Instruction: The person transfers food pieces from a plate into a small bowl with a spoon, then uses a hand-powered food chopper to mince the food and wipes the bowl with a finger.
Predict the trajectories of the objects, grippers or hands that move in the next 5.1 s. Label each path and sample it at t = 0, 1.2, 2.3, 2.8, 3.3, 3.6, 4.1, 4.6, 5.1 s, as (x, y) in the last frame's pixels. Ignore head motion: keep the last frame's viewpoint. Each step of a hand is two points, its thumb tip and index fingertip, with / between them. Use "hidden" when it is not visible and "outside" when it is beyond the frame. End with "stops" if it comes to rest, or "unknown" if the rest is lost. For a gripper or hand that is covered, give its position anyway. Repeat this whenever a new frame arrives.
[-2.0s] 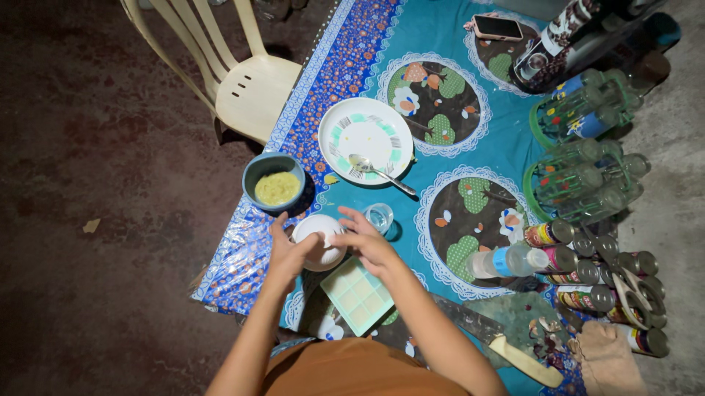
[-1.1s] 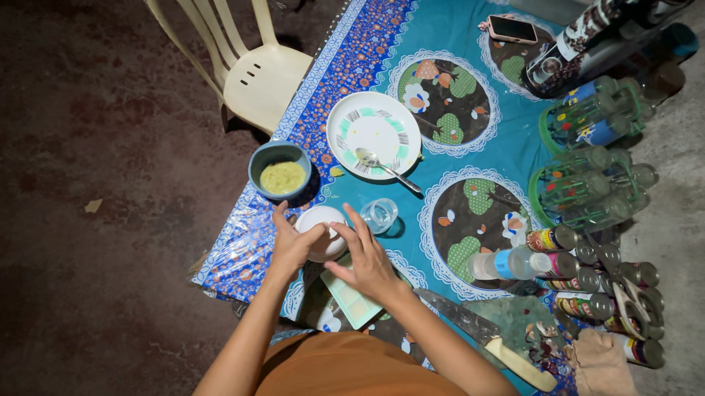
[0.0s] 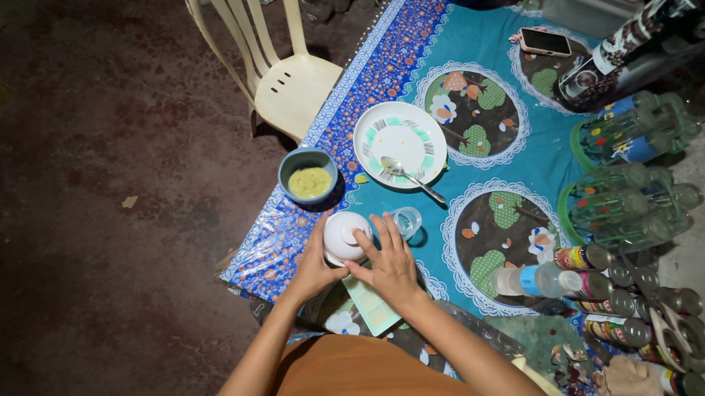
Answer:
left hand: (351, 268)/(326, 212) (351, 229)/(325, 193) (348, 230)/(322, 195) (329, 234)/(313, 204) (266, 238)/(260, 226) (305, 251)/(267, 218) (359, 274)/(315, 207) (359, 269)/(313, 209) (351, 234)/(321, 197)
right hand: (348, 263)/(355, 230) (354, 275)/(377, 216) (359, 234)/(372, 199) stops

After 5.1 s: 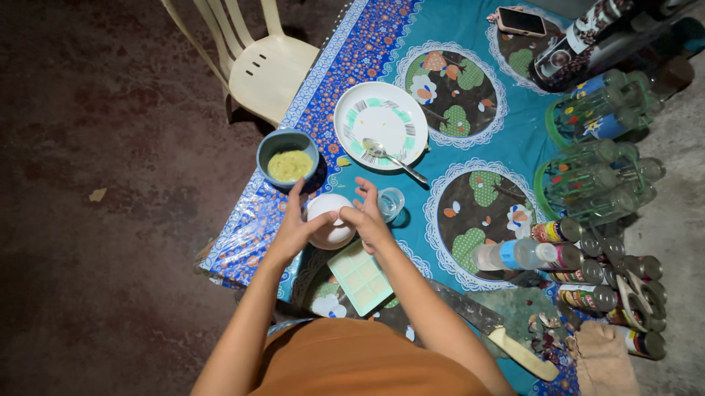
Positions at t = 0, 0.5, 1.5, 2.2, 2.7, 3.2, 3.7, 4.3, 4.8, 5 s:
left hand: (333, 215)/(301, 179) (327, 211)/(294, 183) (329, 213)/(289, 183) (329, 212)/(290, 183) (333, 259)/(296, 204) (339, 251)/(309, 200) (338, 252)/(309, 202) (344, 257)/(296, 191) (349, 244)/(321, 180) (353, 234)/(305, 177)
right hand: (344, 211)/(358, 180) (341, 256)/(349, 183) (333, 250)/(346, 181) (335, 208)/(347, 166) (335, 211)/(352, 170) (335, 210)/(357, 173) (335, 210)/(357, 173) (333, 209)/(358, 172) (359, 204)/(358, 185) (371, 207)/(368, 187)

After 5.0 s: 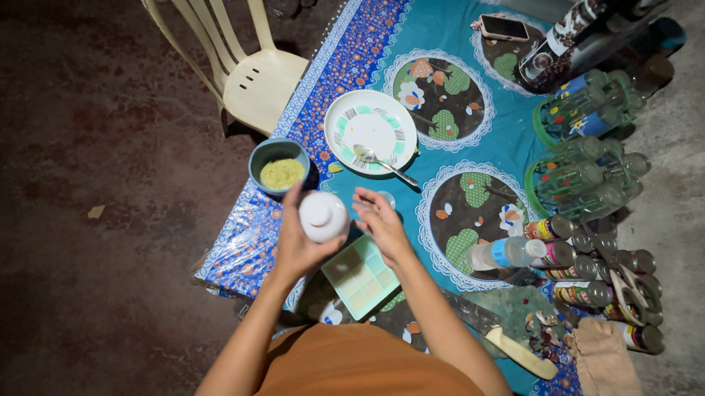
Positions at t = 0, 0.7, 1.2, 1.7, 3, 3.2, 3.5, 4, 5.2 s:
white domed chopper top: (323, 216) (253, 239) (244, 238) (253, 247) (189, 206) (240, 192) (370, 206) (432, 218) (446, 151)
flat cream chopper lid: hidden (315, 228) (322, 219) (361, 194) (283, 265) stops
metal spoon: (384, 164) (384, 164) (384, 164) (384, 164) (384, 164) (384, 164) (384, 164) (384, 164) (392, 200)
left hand: (343, 237)/(295, 182) (230, 227)/(267, 219) (227, 232)/(266, 225) (242, 237)/(267, 241) (230, 203)/(247, 219) (303, 216)/(301, 210) (379, 229)/(376, 221) (352, 212)/(340, 189) (326, 262)/(299, 188)
right hand: (361, 211)/(359, 192) (315, 265)/(319, 197) (315, 251)/(331, 188) (393, 185)/(355, 178) (295, 310)/(300, 284) (336, 263)/(336, 246) (408, 248)/(410, 234) (386, 256)/(406, 223) (426, 200)/(421, 201)

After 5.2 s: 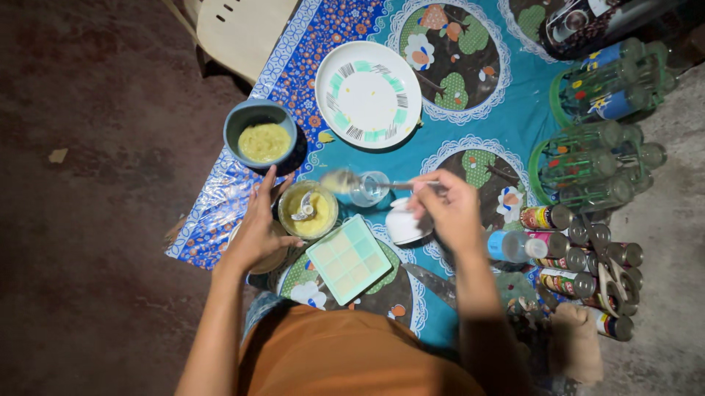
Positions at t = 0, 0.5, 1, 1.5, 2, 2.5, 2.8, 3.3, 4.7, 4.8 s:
metal spoon: (380, 184) (349, 204) (344, 205) (343, 209) (342, 212) (352, 214) (340, 225) (328, 232) (341, 233) (341, 233)
left hand: (303, 247)/(271, 166) (306, 250)/(274, 165) (301, 246)/(284, 168) (297, 246)/(291, 166) (294, 247)/(296, 167) (294, 248)/(293, 165) (294, 247)/(292, 161) (309, 245)/(279, 170) (305, 223)/(308, 201) (309, 213)/(310, 204)
right hand: (419, 185)/(414, 185) (374, 203)/(370, 202) (369, 205)/(364, 201) (351, 212)/(361, 218) (351, 214)/(361, 225) (366, 219)/(376, 218) (350, 219)/(364, 219) (343, 235)/(356, 247) (350, 237)/(362, 241) (349, 238)/(361, 242)

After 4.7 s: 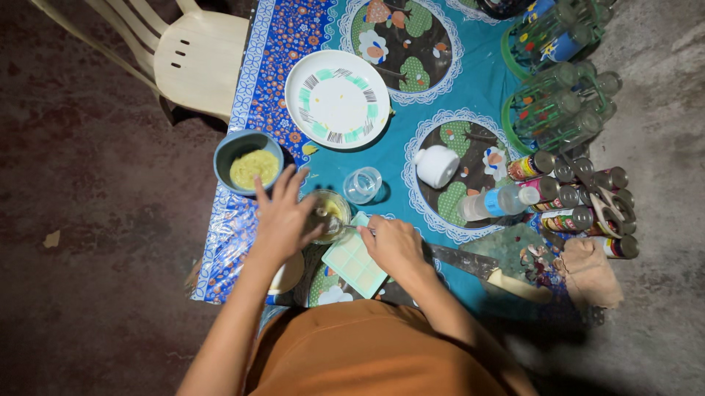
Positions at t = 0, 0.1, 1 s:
metal spoon: (350, 228) (350, 228) (368, 223)
chopper blade on white spindle: (323, 215) (323, 218) (305, 220)
left hand: (315, 226)/(313, 205) (317, 216)/(315, 207) (310, 226)/(302, 217)
right hand: (360, 228)/(372, 230) (360, 229)/(372, 230) (381, 231)/(390, 234)

